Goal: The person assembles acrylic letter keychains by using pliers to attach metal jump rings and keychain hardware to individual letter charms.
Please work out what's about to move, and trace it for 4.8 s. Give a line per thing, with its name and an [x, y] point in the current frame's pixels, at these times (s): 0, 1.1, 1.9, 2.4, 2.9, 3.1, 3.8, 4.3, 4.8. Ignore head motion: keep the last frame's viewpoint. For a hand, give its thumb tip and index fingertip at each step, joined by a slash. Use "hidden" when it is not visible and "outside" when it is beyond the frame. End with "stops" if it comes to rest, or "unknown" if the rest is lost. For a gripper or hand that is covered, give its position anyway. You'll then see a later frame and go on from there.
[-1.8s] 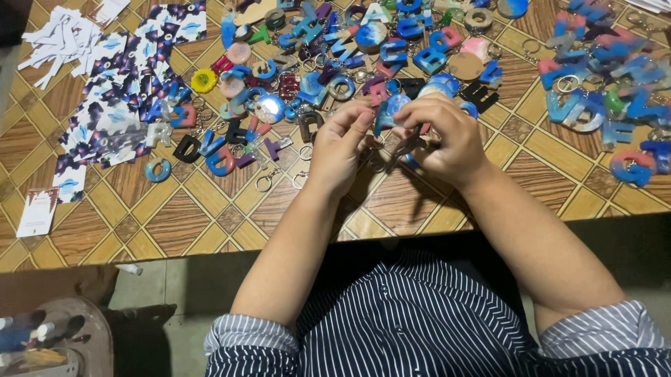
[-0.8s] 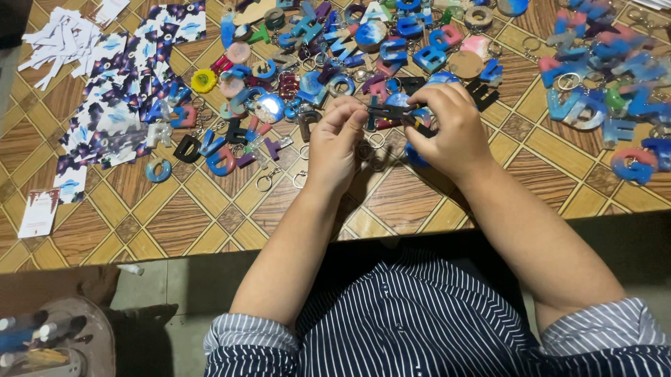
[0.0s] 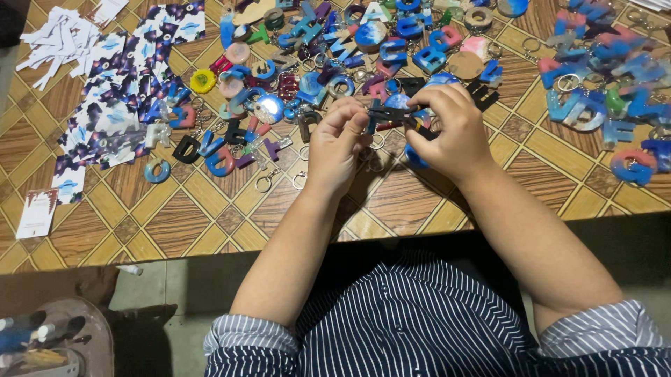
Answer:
black needle-nose pliers: [403, 115] [403, 124] [404, 129] [405, 132] [401, 125] stops
teal translucent letter charm: [373, 118] [375, 127] [376, 130] [377, 133] [370, 122] [369, 123] [372, 114] stops
left hand: [363, 111]/[365, 114] [367, 123]/[367, 128] [366, 130]/[366, 133] [365, 134]/[368, 136] [362, 124]/[363, 127] [362, 122]/[363, 125] [363, 118]/[363, 119] [359, 120]/[363, 123] [360, 120]/[362, 127]
right hand: [407, 122]/[409, 106] [407, 118]/[412, 110] [404, 115]/[412, 113] [408, 115]/[417, 116] [401, 121]/[418, 112] [399, 124]/[417, 114] [404, 121]/[418, 109] [422, 119]/[422, 110] [420, 117]/[421, 113]

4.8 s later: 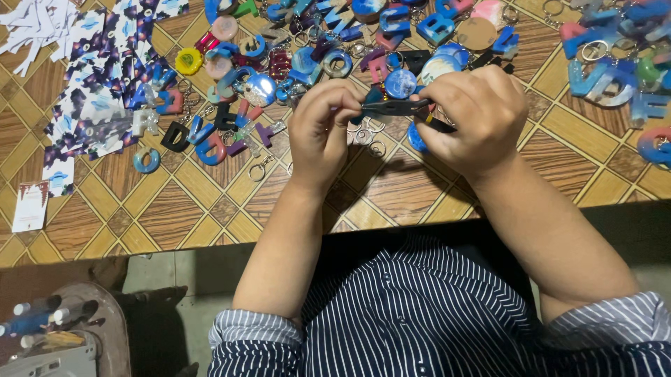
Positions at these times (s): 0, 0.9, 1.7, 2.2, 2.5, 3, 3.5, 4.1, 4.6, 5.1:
teal translucent letter charm: [372, 98] [367, 102] [371, 112] [375, 116] [376, 117] [376, 120] [375, 115] [370, 109] [365, 104] [367, 103]
left hand: [355, 103]/[358, 110] [354, 94]/[365, 93] [361, 103]/[362, 113] [366, 105]/[367, 114] [366, 104]/[367, 114] [362, 102]/[369, 107] [358, 96]/[367, 99] [359, 98]/[363, 102] [353, 95]/[364, 87] [356, 96]/[365, 95]
right hand: [423, 97]/[425, 93] [418, 104]/[414, 88] [421, 112]/[415, 95] [423, 111]/[418, 96] [423, 107]/[420, 97] [420, 107]/[418, 97] stops

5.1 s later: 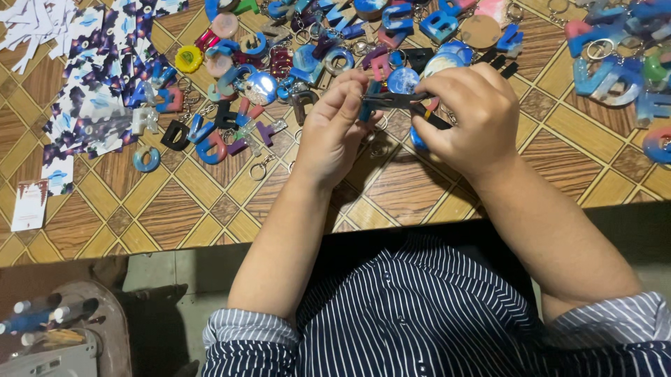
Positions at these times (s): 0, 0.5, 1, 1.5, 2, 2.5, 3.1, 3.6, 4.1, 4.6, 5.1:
black needle-nose pliers: [405, 101] [406, 101] [400, 111] [400, 112] [400, 111] [407, 106] [413, 81] [398, 74] [402, 97] [415, 106] [414, 104]
teal translucent letter charm: [369, 102] [368, 97] [370, 90] [371, 89] [369, 87] [366, 92] [403, 103] [397, 104] [394, 116] [399, 119] [392, 105]
left hand: [358, 94]/[367, 93] [354, 95]/[362, 98] [356, 102]/[360, 107] [359, 100]/[362, 105] [359, 100]/[363, 103] [353, 101]/[357, 107] [386, 96]/[374, 86] [394, 109]/[382, 101] [385, 117]/[377, 115] [385, 118]/[372, 110] [378, 111]/[353, 84]
right hand: [420, 106]/[420, 91] [423, 105]/[425, 91] [406, 124]/[405, 115] [411, 121]/[402, 133] [410, 124]/[399, 127] [415, 116]/[413, 103] [412, 98]/[406, 81] [396, 93]/[386, 78] [399, 116]/[396, 89] [407, 122]/[413, 97] [400, 121]/[406, 96]

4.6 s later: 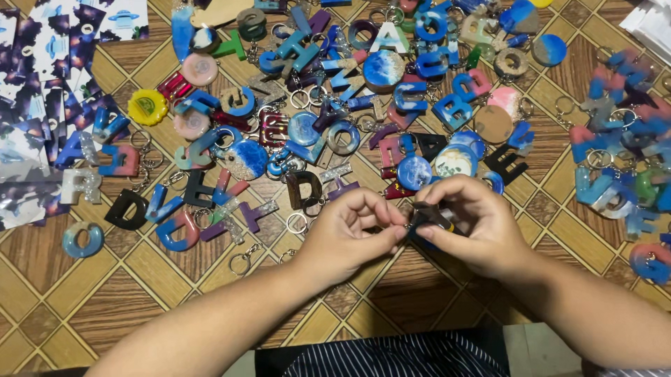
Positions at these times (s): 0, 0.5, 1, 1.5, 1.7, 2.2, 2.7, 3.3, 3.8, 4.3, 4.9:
black needle-nose pliers: [432, 216] [441, 233] [459, 222] [450, 226] [450, 223] [450, 223] [449, 219] [447, 215] [446, 217] stops
teal translucent letter charm: [416, 232] [418, 233] [413, 257] [413, 259] [412, 260] [411, 261] [415, 248] [415, 243] [413, 244] stops
left hand: [403, 234]/[386, 220] [402, 238]/[377, 209] [392, 249]/[354, 241] [398, 243]/[357, 243] [396, 241]/[358, 243] [396, 239]/[359, 244] [395, 232]/[366, 235] [394, 231]/[363, 236] [392, 227]/[363, 236] [392, 227]/[364, 239] [391, 225]/[357, 248]
right hand: [422, 232]/[430, 205] [423, 247]/[433, 223] [449, 244]/[452, 211] [446, 243]/[449, 214] [445, 241]/[447, 209] [445, 242]/[448, 211] [445, 235]/[444, 209] [442, 233]/[444, 206] [441, 237]/[444, 209] [443, 241]/[441, 209] [442, 240]/[440, 213]

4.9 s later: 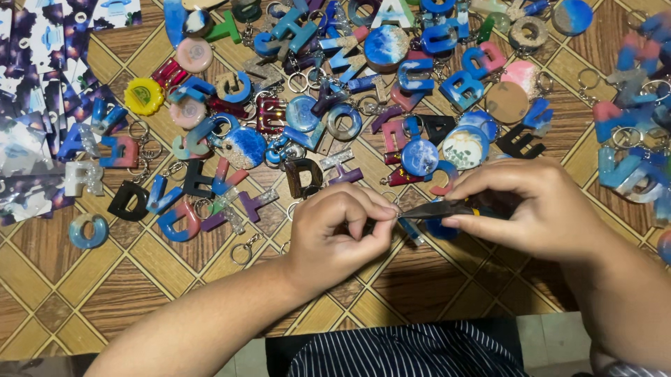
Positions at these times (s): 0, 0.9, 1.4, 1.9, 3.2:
teal translucent letter charm: [411, 231] [413, 231] [414, 238] [416, 249] [404, 265]
left hand: [393, 214]/[356, 238] [392, 218]/[352, 240] [394, 218]/[352, 237] [396, 223]/[353, 239] [397, 230]/[350, 230]

